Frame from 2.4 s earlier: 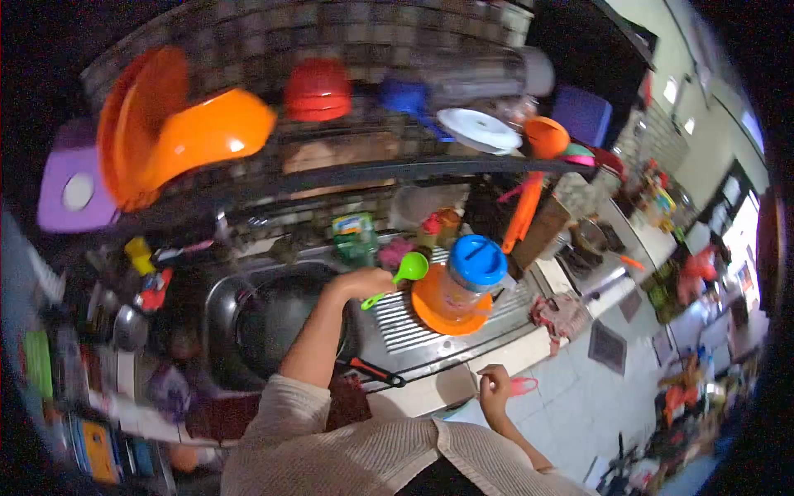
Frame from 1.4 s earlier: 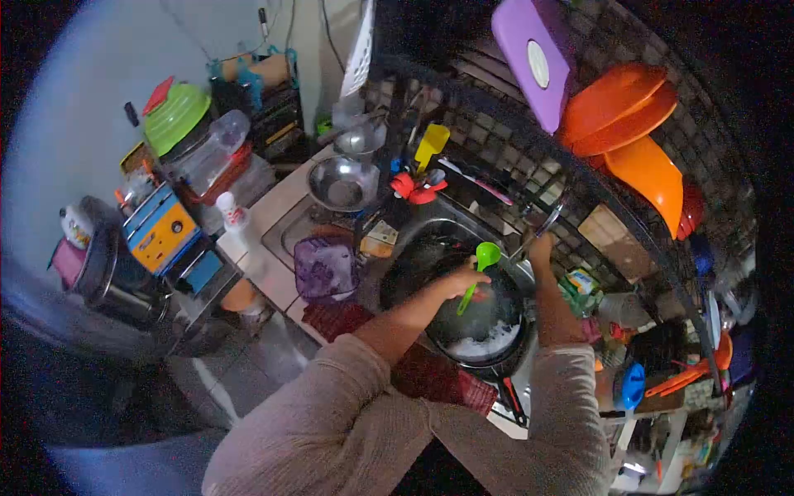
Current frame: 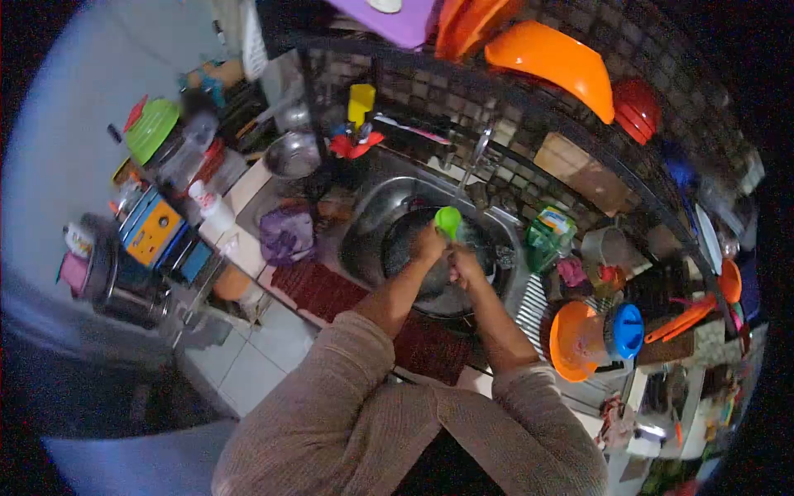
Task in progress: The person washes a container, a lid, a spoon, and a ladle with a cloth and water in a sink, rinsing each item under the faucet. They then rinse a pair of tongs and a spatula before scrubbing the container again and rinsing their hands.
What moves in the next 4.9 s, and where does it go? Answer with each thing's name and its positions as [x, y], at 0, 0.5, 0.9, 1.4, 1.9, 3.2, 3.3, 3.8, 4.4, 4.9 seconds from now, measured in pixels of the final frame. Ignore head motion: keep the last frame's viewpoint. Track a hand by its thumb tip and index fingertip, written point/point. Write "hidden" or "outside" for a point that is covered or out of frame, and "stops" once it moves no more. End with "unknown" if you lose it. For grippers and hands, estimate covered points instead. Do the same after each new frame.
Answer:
green plastic ladle: [448, 224] [437, 165] [442, 209] [458, 218] [455, 200] [556, 265] [584, 292] hidden [757, 300] hidden
left hand: [441, 228]/[434, 227] [395, 268]/[391, 266] [391, 271]/[392, 267] [355, 269]/[359, 264] [317, 251]/[317, 254] [438, 230]/[432, 238] [438, 236]/[433, 242] [464, 222]/[466, 223] [451, 202]/[459, 198] [460, 203]/[472, 200]
right hand: [452, 240]/[446, 252] [433, 182]/[429, 188] [439, 221]/[432, 223] [447, 231]/[444, 225] [456, 190]/[463, 192] [568, 316]/[568, 303] [612, 330]/[623, 304] unknown

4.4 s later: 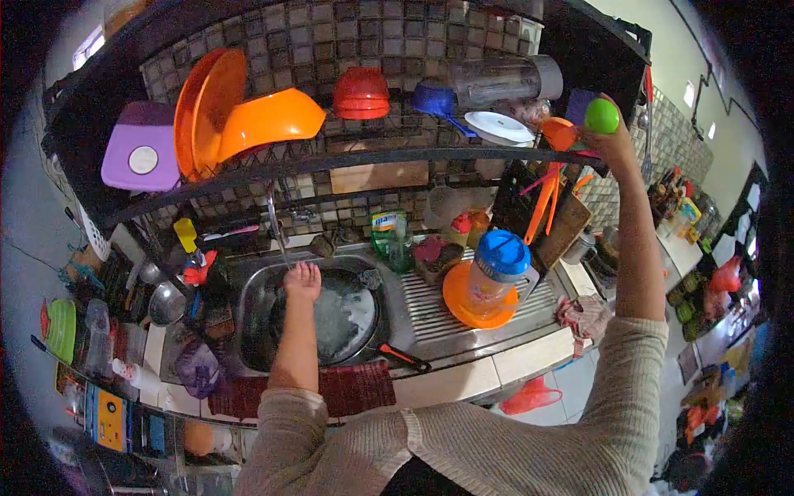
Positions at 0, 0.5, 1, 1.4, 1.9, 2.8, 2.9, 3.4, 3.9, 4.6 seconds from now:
green plastic ladle: [600, 118] [611, 117] [587, 130] stops
translucent purple container: [198, 367] [198, 367] [198, 367] [198, 367] [198, 367] [207, 368] [213, 370] [284, 287] [320, 296] [319, 316]
left hand: [292, 268]/[297, 261] [299, 264]/[307, 255] [279, 272]/[287, 262] [294, 272]/[301, 276] [205, 353]/[202, 350] [196, 386]/[188, 389] [199, 386]/[191, 388] [257, 301]/[248, 296] [263, 308]/[268, 307] [248, 324]/[252, 319]
right hand: [579, 128]/[595, 102] [601, 116]/[620, 95] [586, 154]/[593, 126] [349, 303]/[345, 298] [315, 219]/[315, 216] [297, 263]/[288, 265] [302, 261]/[296, 262] [287, 281]/[288, 284] [322, 282]/[321, 263] [330, 320]/[334, 302]

